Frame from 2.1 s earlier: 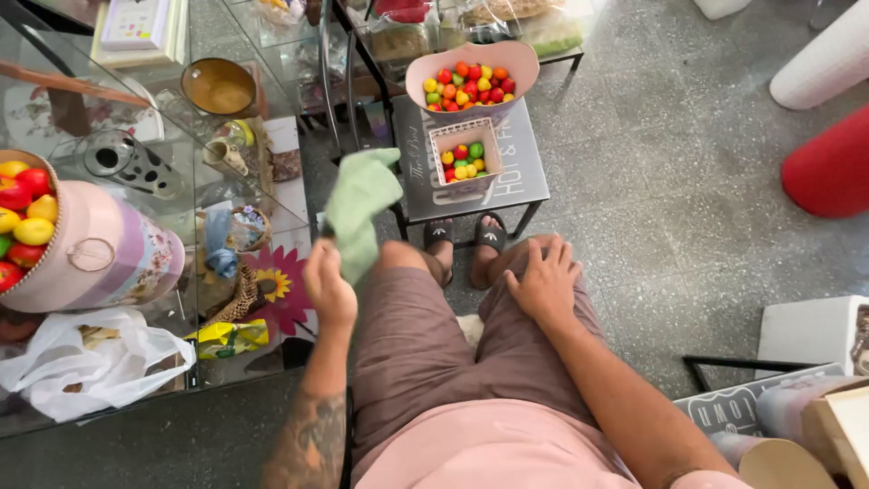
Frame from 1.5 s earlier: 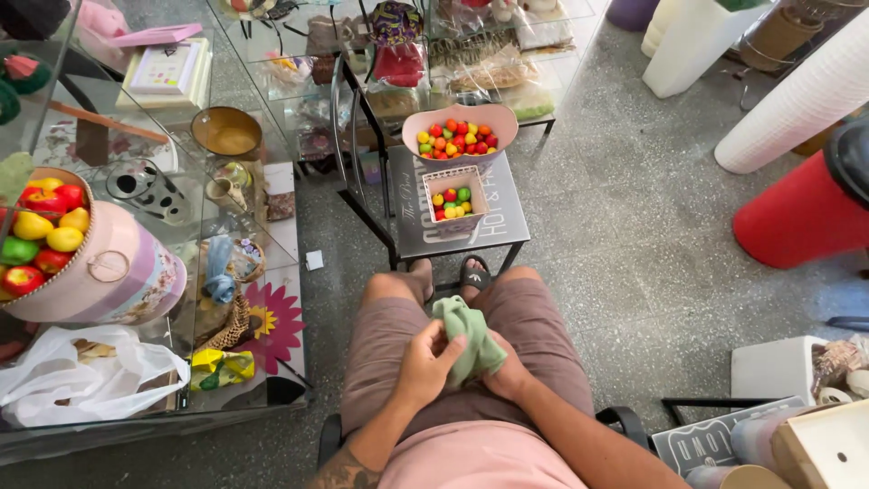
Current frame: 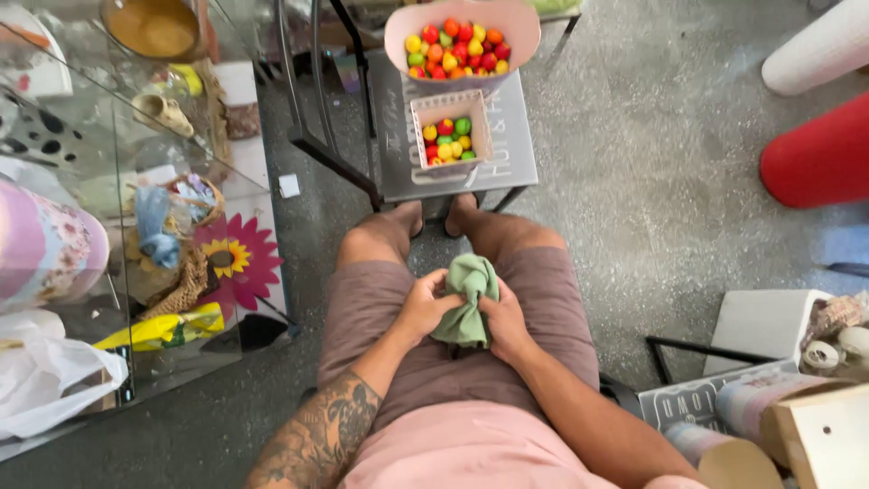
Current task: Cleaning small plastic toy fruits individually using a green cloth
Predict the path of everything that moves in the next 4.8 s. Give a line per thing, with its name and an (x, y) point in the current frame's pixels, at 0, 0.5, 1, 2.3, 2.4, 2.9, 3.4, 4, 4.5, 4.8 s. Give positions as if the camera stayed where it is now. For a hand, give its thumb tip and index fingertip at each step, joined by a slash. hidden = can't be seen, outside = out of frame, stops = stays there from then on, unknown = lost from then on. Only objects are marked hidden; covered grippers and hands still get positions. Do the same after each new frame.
green cloth: (467, 299) (466, 294) (463, 296) (452, 285) (447, 286) (462, 297) (496, 346) (480, 319) (465, 311) (472, 308)
left hand: (469, 297)/(467, 280) (472, 292)/(463, 280) (470, 296)/(461, 284) (372, 259)/(374, 254) (353, 254)/(351, 253) (302, 265)/(327, 273) (394, 328)/(339, 248) (326, 283)/(309, 264) (333, 299)/(313, 274) (318, 287)/(310, 278)
right hand: (467, 305)/(468, 272) (478, 285)/(470, 269) (461, 285)/(464, 265) (510, 315)/(512, 273) (532, 306)/(529, 275) (648, 300)/(648, 291) (613, 303)/(643, 269) (631, 312)/(658, 292) (615, 310)/(630, 298) (620, 303)/(639, 292)

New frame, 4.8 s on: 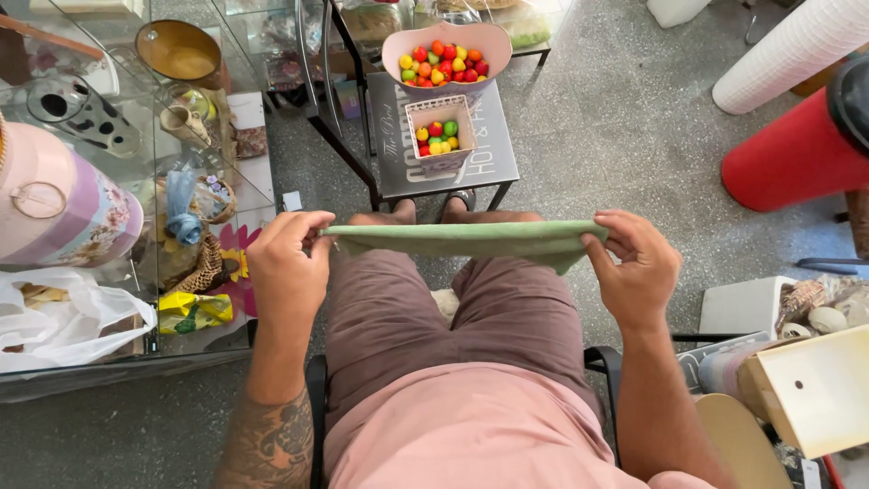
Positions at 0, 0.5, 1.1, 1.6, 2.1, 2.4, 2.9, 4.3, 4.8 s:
green cloth: (464, 240) (476, 242) (483, 256) (481, 256) (488, 273) (542, 277) (526, 272) (488, 242) (482, 241)
left hand: (334, 230)/(330, 217) (343, 230)/(345, 227) (351, 240)/(357, 234) (349, 252)/(356, 236) (361, 264)/(372, 250) (373, 264)/(386, 245) (445, 281)/(448, 257) (400, 257)/(394, 253) (380, 248)/(379, 227)
right hand: (586, 233)/(599, 220) (615, 225)/(625, 219) (608, 236)/(618, 216) (610, 236)/(617, 221) (609, 245)/(615, 232) (614, 247)/(620, 235) (571, 258)/(579, 258) (609, 217)/(602, 207) (607, 225)/(592, 203)

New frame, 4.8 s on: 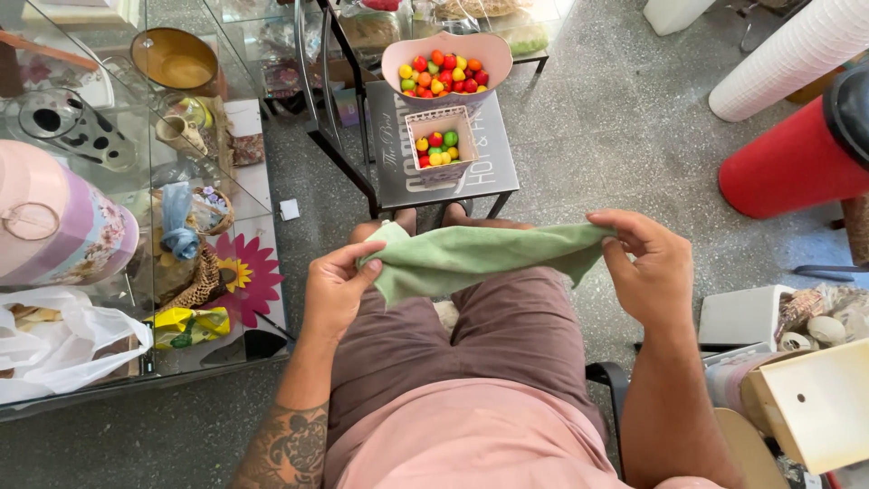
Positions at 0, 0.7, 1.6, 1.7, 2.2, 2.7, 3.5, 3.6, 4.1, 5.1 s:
green cloth: (483, 255) (477, 253) (469, 248) (471, 249) (467, 252) (462, 253) (447, 320) (455, 353) (457, 256) (485, 272)
left hand: (379, 261)/(378, 240) (365, 260)/(346, 231) (344, 242)/(337, 246) (338, 243)/(333, 246) (333, 246)/(322, 251) (325, 248)/(309, 255) (268, 352)/(264, 329) (240, 399)/(249, 386) (325, 263)/(317, 270) (510, 316)/(491, 281)
right hand: (611, 241)/(596, 219) (608, 241)/(620, 218) (598, 234)/(612, 228) (600, 235)/(611, 230) (605, 236)/(613, 229) (607, 235)/(609, 232) (654, 301)/(668, 285) (677, 336)/(696, 313) (609, 248)/(622, 236) (502, 299)/(498, 288)

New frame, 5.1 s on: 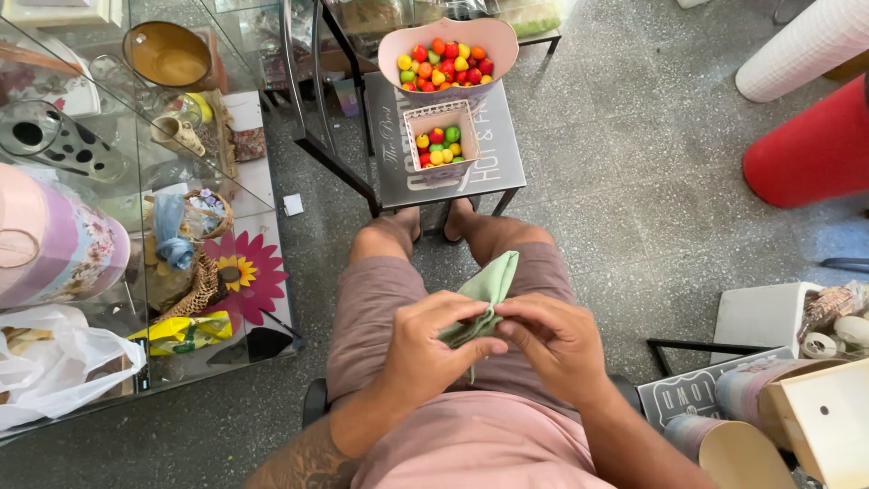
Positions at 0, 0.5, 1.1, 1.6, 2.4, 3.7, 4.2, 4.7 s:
green cloth: (482, 296) (500, 324) (494, 331) (453, 278) (494, 258) (500, 293) (486, 267) (466, 285)
small red and yellow toy fruit: hidden hidden hidden hidden hidden (448, 83) (446, 257) (446, 274)
left hand: (507, 346)/(488, 306) (487, 330)/(503, 322) (428, 285)/(430, 275) (410, 255)/(396, 236) (461, 217)/(458, 198) (452, 90)/(441, 81) (449, 268)/(446, 252) (452, 286)/(450, 267)
right hand: (499, 325)/(496, 313) (497, 345)/(508, 304) (606, 318)/(565, 282) (478, 282)/(479, 271) (535, 224)/(487, 225) (501, 272)/(481, 273) (473, 239)/(459, 240) (465, 267)/(456, 265)

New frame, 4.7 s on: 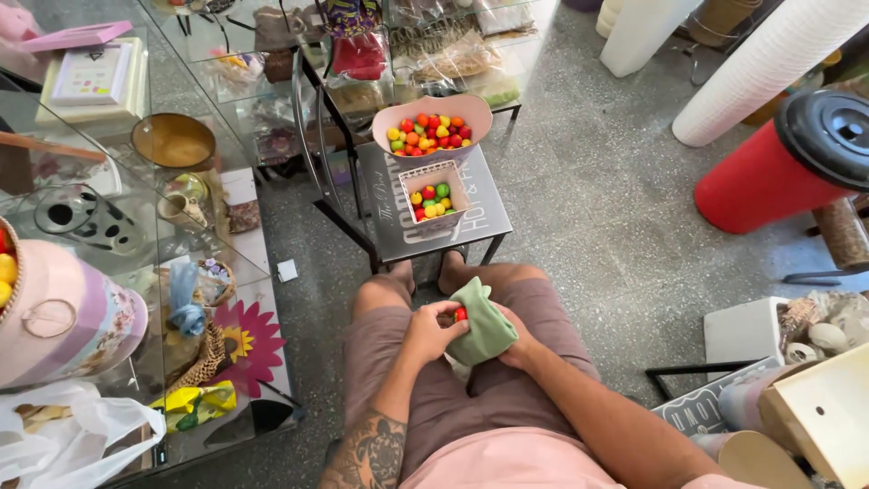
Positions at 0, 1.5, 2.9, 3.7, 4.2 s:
green cloth: (479, 323) (437, 301) (446, 288) (448, 292) (447, 283)
left hand: (468, 325)/(462, 307) (439, 295)/(431, 293) (441, 284)/(439, 271) (442, 286)/(434, 277) (448, 288)/(442, 276)
right hand: (477, 306)/(468, 306) (436, 294)/(432, 288) (447, 277)/(448, 269) (444, 282)/(444, 269) (449, 271)/(448, 262)

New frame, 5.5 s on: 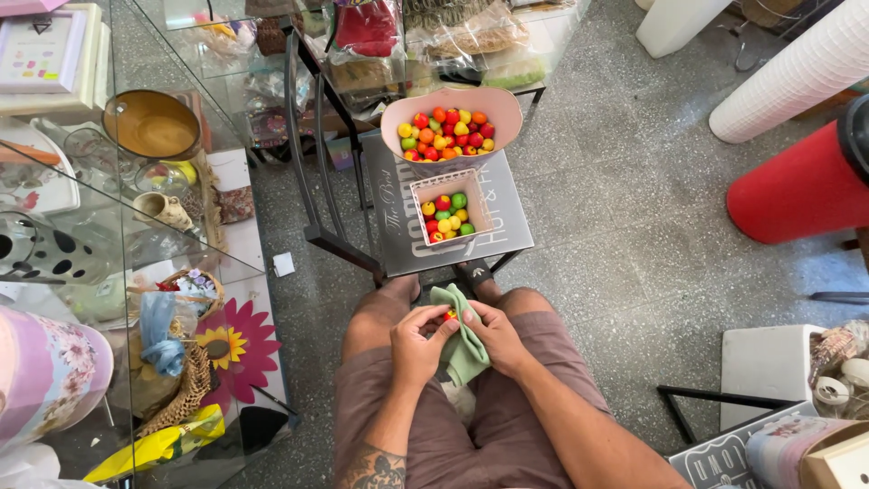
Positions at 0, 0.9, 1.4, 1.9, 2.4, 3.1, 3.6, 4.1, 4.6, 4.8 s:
small red and yellow toy fruit: (451, 315) (468, 328) (468, 321) (455, 318) (465, 317) (462, 319) (468, 323) (452, 312) stops
left hand: (459, 319)/(447, 305) (474, 331)/(473, 316) (474, 328)/(472, 308) (459, 324)/(453, 306) (465, 325)/(467, 306) (473, 331)/(459, 300) (475, 330)/(470, 315) (454, 314)/(452, 308) (457, 320)/(455, 309) (462, 323)/(458, 300)
right hand: (459, 310)/(450, 303) (475, 296)/(474, 317) (482, 299)/(472, 313) (465, 310)/(452, 298) (480, 302)/(475, 311) (475, 306)/(469, 312) (478, 307)/(477, 316) (458, 322)/(462, 305) (468, 312)/(470, 315) (470, 305)/(464, 308)

